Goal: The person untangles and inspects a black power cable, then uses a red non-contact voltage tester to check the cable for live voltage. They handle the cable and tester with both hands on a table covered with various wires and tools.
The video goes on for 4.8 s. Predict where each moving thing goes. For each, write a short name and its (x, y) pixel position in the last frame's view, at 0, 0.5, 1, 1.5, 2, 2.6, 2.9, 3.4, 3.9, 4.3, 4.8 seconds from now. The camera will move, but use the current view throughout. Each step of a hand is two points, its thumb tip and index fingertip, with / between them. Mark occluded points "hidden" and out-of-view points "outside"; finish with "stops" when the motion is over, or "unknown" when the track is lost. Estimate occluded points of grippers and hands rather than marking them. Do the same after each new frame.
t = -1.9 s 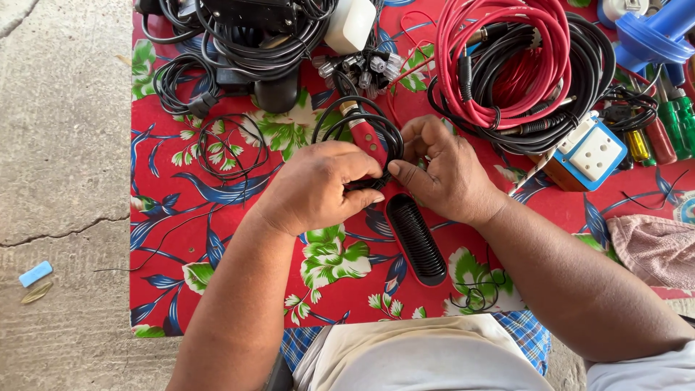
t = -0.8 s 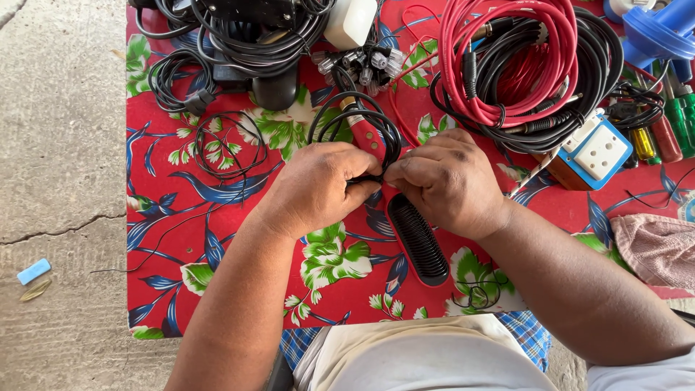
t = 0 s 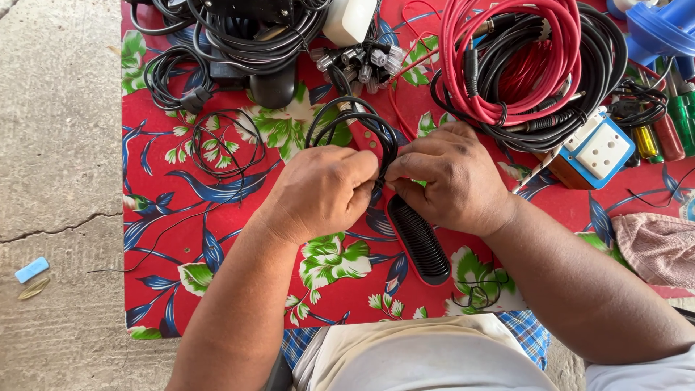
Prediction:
black power cord with plug: (352, 142) (347, 144) (349, 142) (355, 144) (354, 142) (352, 139) (352, 137) (352, 137) (358, 127) stops
left hand: (368, 179)/(361, 180) (364, 181)/(371, 170) (371, 179)/(370, 177) (375, 207)/(376, 180) (366, 187)/(361, 189) (352, 158)/(352, 154) (355, 168)/(364, 163) (351, 173)/(354, 171) (353, 133)/(349, 136) (344, 121)/(343, 128) (356, 149)/(356, 142)
right hand: (397, 189)/(395, 179) (385, 191)/(406, 175) (388, 190)/(387, 157) (391, 180)/(388, 165) (391, 180)/(388, 164) (392, 176)/(390, 167) (391, 175)/(389, 165) (391, 176)/(390, 165) (385, 170)/(387, 163) (386, 166)/(391, 162) (394, 169)/(394, 163)

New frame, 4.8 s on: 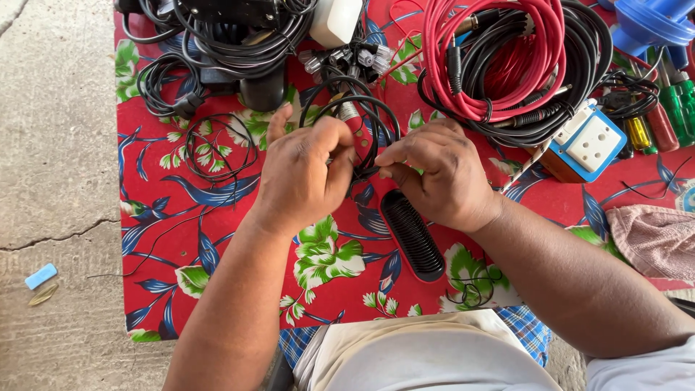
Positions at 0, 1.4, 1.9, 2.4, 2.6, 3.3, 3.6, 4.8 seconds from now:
red brush-shaped tool with black comb head: (387, 189) (387, 189) (387, 189) (387, 189) (387, 189) (387, 189) (401, 203) (410, 210)
black power cord with plug: (350, 130) (360, 127) (324, 97) (306, 100) (298, 96) (297, 116) (304, 143) (313, 152)
thin black twist tie: (369, 169) (398, 176) (433, 184) hidden hidden hidden hidden hidden
left hand: (348, 150)/(347, 143) (370, 180)/(375, 148) (331, 153)/(336, 101) (314, 130)/(299, 94) (294, 114)/(280, 81) (292, 119)/(278, 83) (297, 119)/(295, 94) (303, 138)/(294, 98)
right hand: (386, 169)/(386, 163) (410, 179)/(418, 164) (449, 189)/(466, 173) (415, 169)/(403, 163) (417, 165)/(423, 164) (385, 230)/(401, 179) (412, 241)/(422, 213) (385, 207)/(385, 152)

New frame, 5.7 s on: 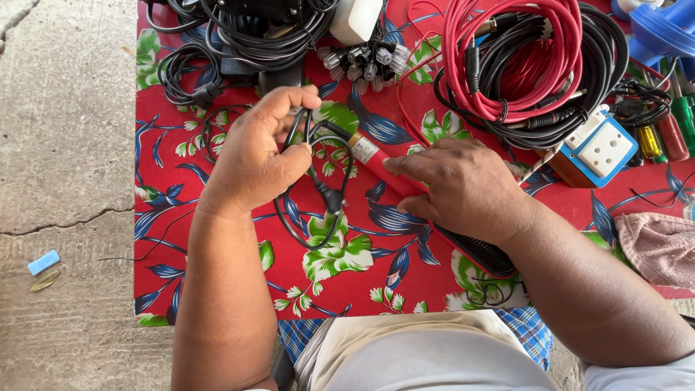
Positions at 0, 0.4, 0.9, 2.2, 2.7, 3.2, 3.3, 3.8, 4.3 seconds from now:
red brush-shaped tool with black comb head: (430, 204) (430, 205) (432, 204) (427, 209) (407, 215) (385, 228) (385, 228) (407, 224) (482, 179)
black power cord with plug: (313, 172) (311, 175) (317, 176) (316, 153) (307, 161) (311, 158) (316, 156) (348, 139) (369, 166)
left hand: (302, 147)/(315, 108) (302, 139)/(324, 106) (316, 148)/(333, 100) (209, 68)/(216, 66) (163, 80)/(160, 68) (219, 72)/(218, 108) (235, 74)/(232, 115) (298, 87)/(265, 87) (382, 180)/(374, 142)
right hand: (407, 211)/(391, 162) (405, 214)/(389, 162) (405, 213)/(391, 161) (403, 218)/(387, 167) (385, 213)/(375, 175) (386, 130)/(361, 136) (382, 114)/(369, 125) (419, 243)/(458, 163) (535, 225)/(531, 170)

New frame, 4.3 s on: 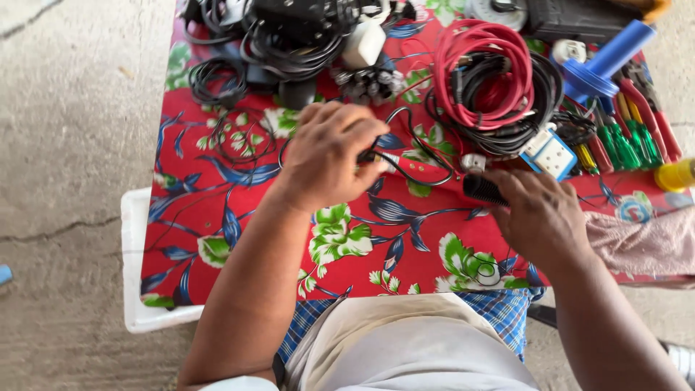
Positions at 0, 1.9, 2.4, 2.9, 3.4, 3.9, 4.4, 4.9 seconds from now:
black power cord with plug: (375, 150) (369, 153) (369, 152) (366, 154) (360, 161) (350, 160) (355, 157) (358, 153)
left hand: (383, 163)/(382, 129) (350, 135)/(337, 136) (359, 138)/(348, 133) (382, 187)/(367, 134) (343, 171)/(343, 153) (356, 185)/(351, 169) (362, 172)/(370, 145) (361, 168)/(367, 150)

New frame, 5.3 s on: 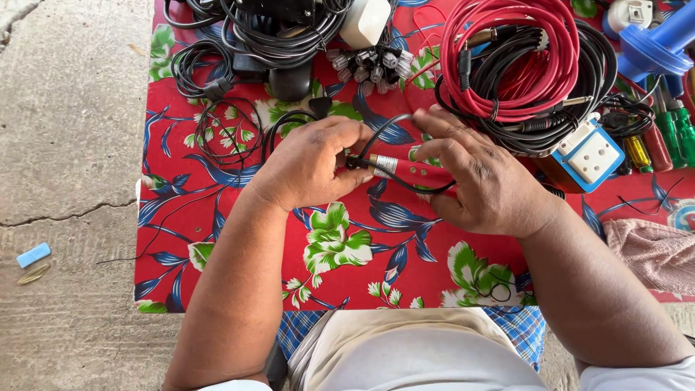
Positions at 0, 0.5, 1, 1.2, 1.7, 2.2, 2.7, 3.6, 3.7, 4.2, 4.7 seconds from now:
black power cord with plug: (361, 154) (363, 146) (365, 151) (371, 154) (376, 171) (368, 186) (345, 188) (317, 187) (315, 184) (322, 162) (327, 138)
left hand: (369, 178)/(370, 136) (372, 162)/(372, 124) (359, 159)/(370, 147) (361, 170)/(367, 139) (389, 230)/(374, 163) (355, 226)/(340, 190) (349, 150)/(337, 143) (300, 185)/(307, 149) (296, 173)/(302, 147) (307, 123)/(298, 110) (347, 146)/(350, 93)
right hand: (432, 192)/(432, 146) (439, 172)/(454, 164) (470, 157)/(480, 139) (484, 145)/(488, 132) (490, 138)/(483, 128) (470, 147)/(477, 134) (447, 157)/(455, 152) (416, 183)/(410, 152) (414, 186)/(409, 153) (405, 201)/(402, 157) (404, 209)/(395, 156)

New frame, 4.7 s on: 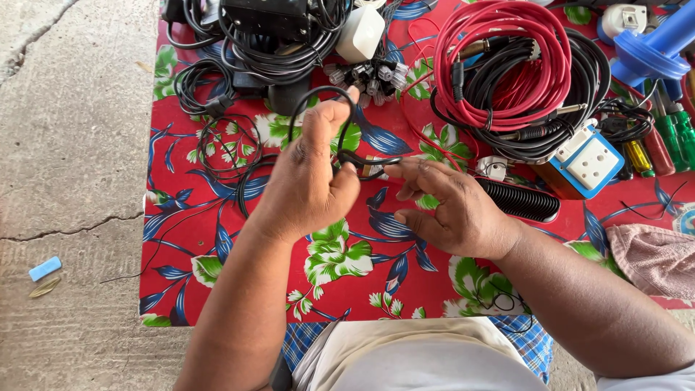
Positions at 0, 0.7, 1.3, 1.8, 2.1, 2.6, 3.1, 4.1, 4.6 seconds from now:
black power cord with plug: (321, 154) (326, 159) (323, 179) (328, 181) (331, 191) (342, 195) (346, 186) (347, 180) (354, 180)
left hand: (342, 161)/(342, 111) (360, 159)/(360, 136) (377, 181)/(391, 170) (409, 199)/(407, 198) (383, 267)/(375, 247) (386, 173)/(375, 164) (388, 157)/(372, 157) (378, 147)/(369, 146) (329, 187)/(321, 163)
right hand: (400, 220)/(389, 169) (403, 207)/(415, 178) (409, 216)/(418, 166) (417, 196)/(428, 182) (410, 191)/(421, 184) (419, 191)/(417, 183) (416, 193)/(422, 162) (412, 178)/(407, 158) (414, 176)/(415, 155)

